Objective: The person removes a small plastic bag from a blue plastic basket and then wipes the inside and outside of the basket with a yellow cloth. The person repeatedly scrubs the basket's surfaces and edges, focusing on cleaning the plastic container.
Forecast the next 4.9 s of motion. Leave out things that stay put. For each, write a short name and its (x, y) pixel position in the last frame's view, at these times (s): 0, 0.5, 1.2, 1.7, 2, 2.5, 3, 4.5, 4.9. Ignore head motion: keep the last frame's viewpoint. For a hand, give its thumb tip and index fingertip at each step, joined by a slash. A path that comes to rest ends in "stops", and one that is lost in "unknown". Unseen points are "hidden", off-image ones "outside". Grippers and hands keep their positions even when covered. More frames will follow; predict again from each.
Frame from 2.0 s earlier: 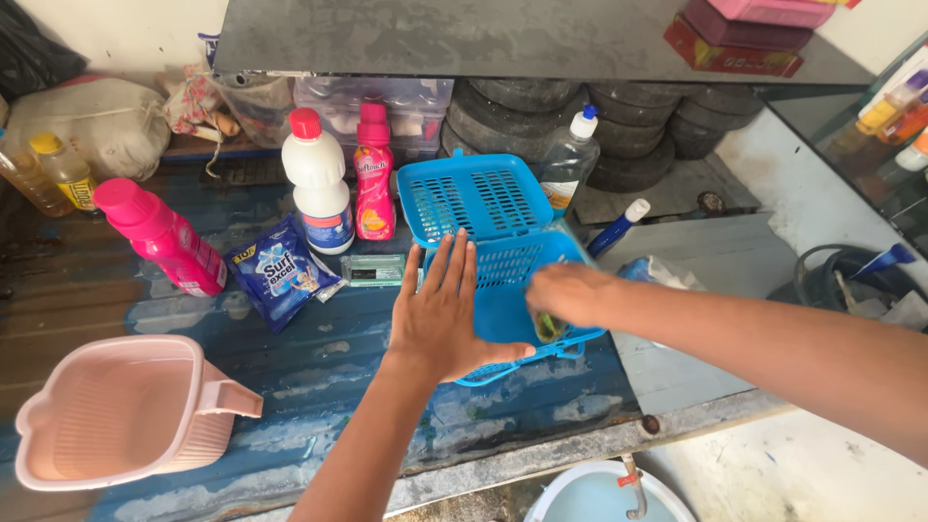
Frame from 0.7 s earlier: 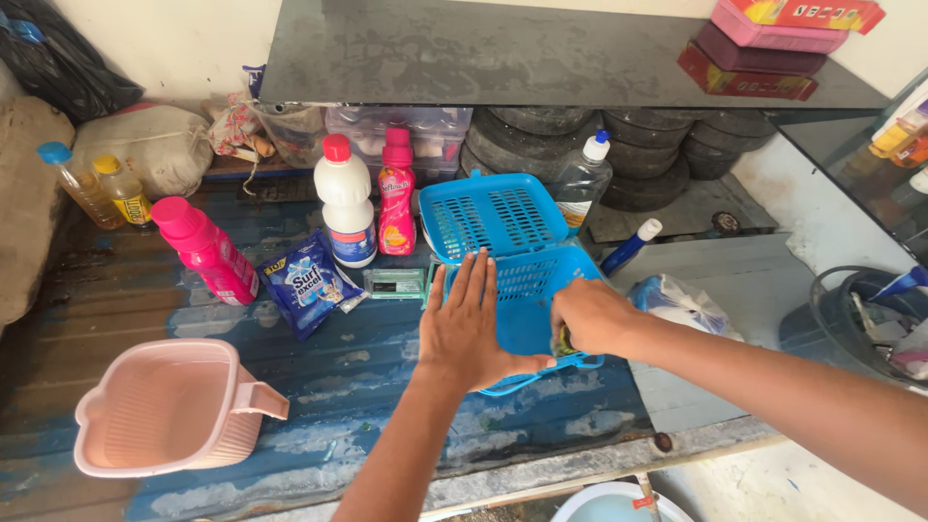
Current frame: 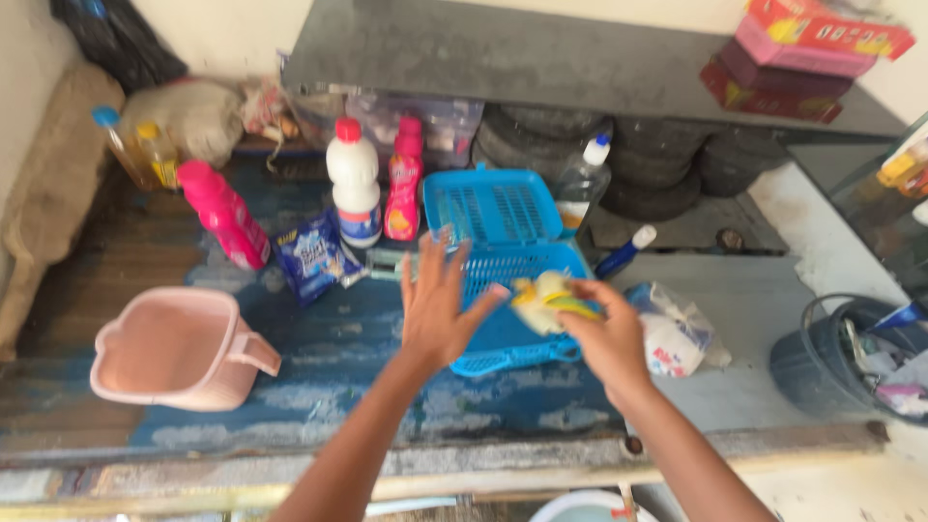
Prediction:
blue plastic basket with hinged lid: (500, 270) (513, 260) (517, 260) (522, 264) (518, 264) (510, 277) (516, 262) (506, 261) (504, 260)
yellow cloth: (548, 303) (467, 285) (454, 300) (472, 325) (540, 280) (548, 368) (540, 344) (499, 323) (468, 372)
left hand: (500, 294)/(457, 242) (434, 276)/(443, 275) (438, 274)/(435, 270) (447, 272)/(440, 272) (451, 282)/(435, 273) (453, 215)/(446, 237) (450, 217)/(447, 254) (433, 223)/(437, 247) (430, 213)/(429, 235)
right hand: (558, 315)/(567, 287) (470, 278)/(473, 261) (453, 302)/(458, 277) (493, 328)/(475, 316) (552, 254)/(545, 241) (563, 365)/(561, 352) (562, 352)/(553, 325) (513, 342)/(509, 341) (505, 395)/(480, 379)

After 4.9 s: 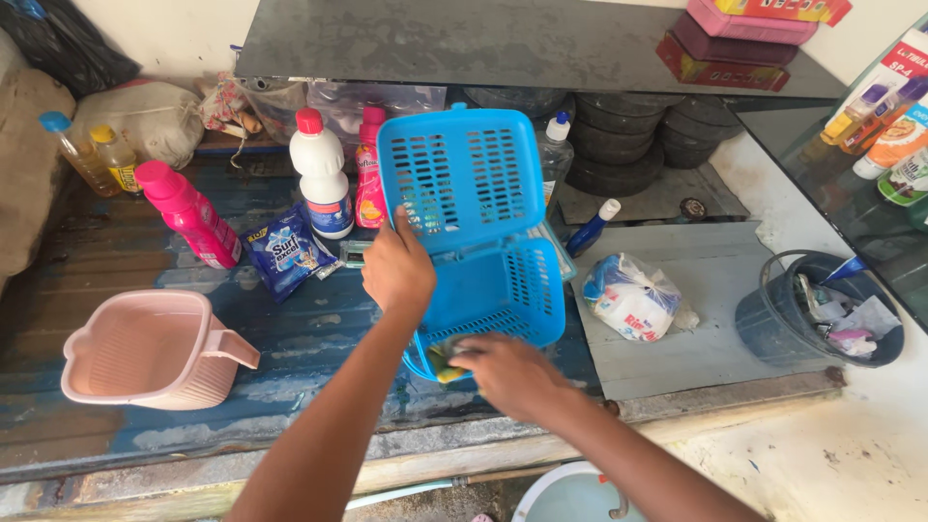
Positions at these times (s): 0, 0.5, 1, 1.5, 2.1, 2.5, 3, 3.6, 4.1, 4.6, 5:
blue plastic basket with hinged lid: (476, 249) (477, 263) (476, 259) (479, 261) (482, 259) (472, 252) (477, 267) (483, 263) (486, 254) (469, 265) (463, 267)
yellow cloth: (448, 361) (509, 357) (526, 345) (521, 272) (528, 273) (533, 247) (482, 222) (474, 214) (427, 160) (471, 192) (448, 161)
left hand: (400, 208)/(401, 230) (410, 206)/(419, 231) (421, 236)/(400, 226) (424, 243)/(393, 204) (424, 207)/(409, 193) (406, 213)/(399, 198) (398, 206)/(406, 216) (399, 182)/(418, 197) (394, 176)/(412, 174) (370, 163)/(402, 185) (367, 158)/(392, 183)
right hand: (485, 380)/(460, 366) (513, 397)/(516, 362) (524, 353)/(524, 348) (546, 281)/(532, 261) (553, 281)/(538, 259) (554, 236)/(547, 216) (496, 243)/(491, 214) (505, 240)/(471, 211) (451, 203)/(421, 166) (498, 225)/(468, 188) (475, 186)/(449, 153)

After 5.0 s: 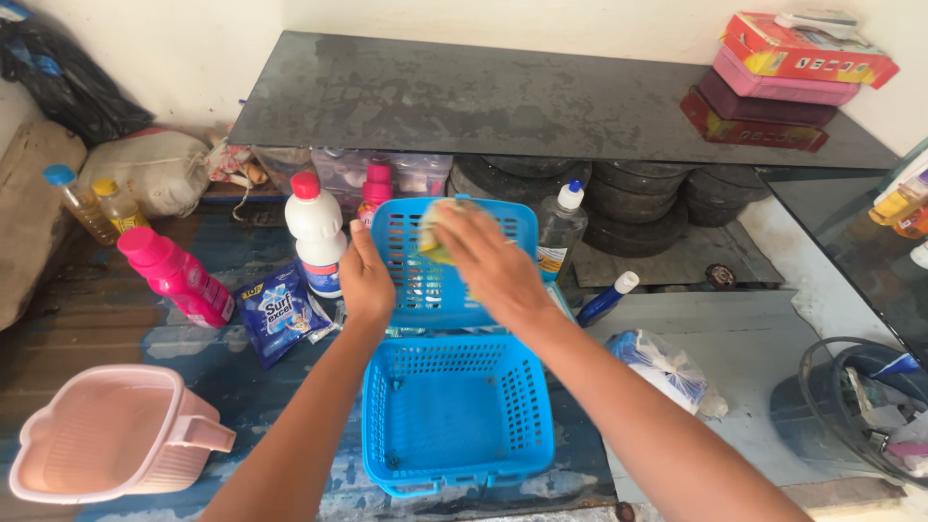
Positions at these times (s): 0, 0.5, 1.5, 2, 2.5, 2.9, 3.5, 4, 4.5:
blue plastic basket with hinged lid: (455, 345) (454, 336) (450, 338) (445, 332) (440, 332) (440, 332) (424, 326) (451, 329) (457, 331)
yellow cloth: (441, 232) (404, 273) (439, 306) (490, 339) (492, 332) (539, 330) (518, 326) (543, 402) (525, 312)
left hand: (355, 225)/(385, 246) (353, 228)/(386, 228) (348, 230)/(385, 245) (352, 230)/(376, 246) (415, 330)/(406, 285) (427, 344)/(417, 294) (461, 407)/(421, 301) (449, 363)/(439, 308) (455, 361)/(443, 309)
right hand: (470, 258)/(442, 224) (424, 308)/(400, 281) (479, 336)/(427, 310) (521, 360)/(503, 316) (524, 350)/(503, 314) (557, 327)/(552, 296) (515, 338)/(526, 318) (540, 375)/(549, 386) (521, 331)/(532, 307)

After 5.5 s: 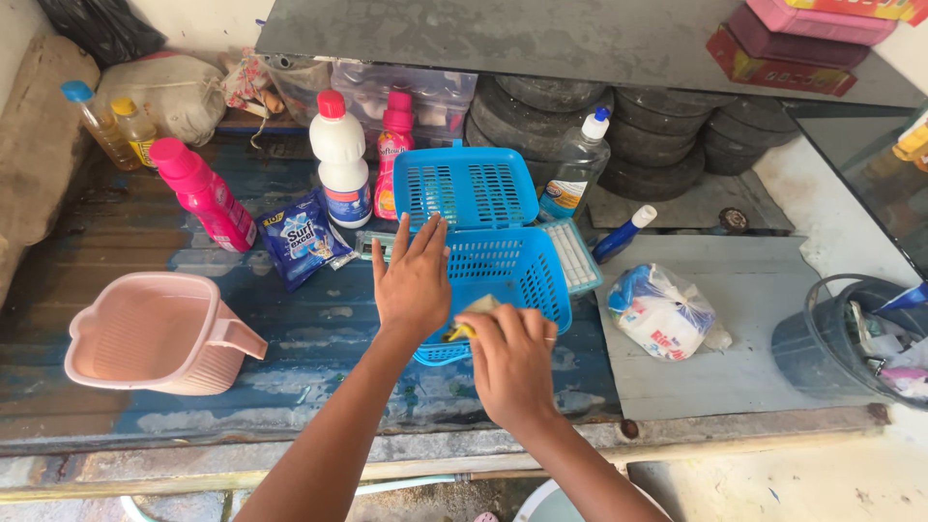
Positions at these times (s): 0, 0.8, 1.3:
yellow cloth: (471, 319) (564, 311) (548, 285)
left hand: (441, 254)/(441, 221) (459, 256)/(438, 216) (508, 294)/(461, 232)
right hand: (472, 343)/(462, 322) (583, 308)/(566, 288) (554, 295)/(563, 259)

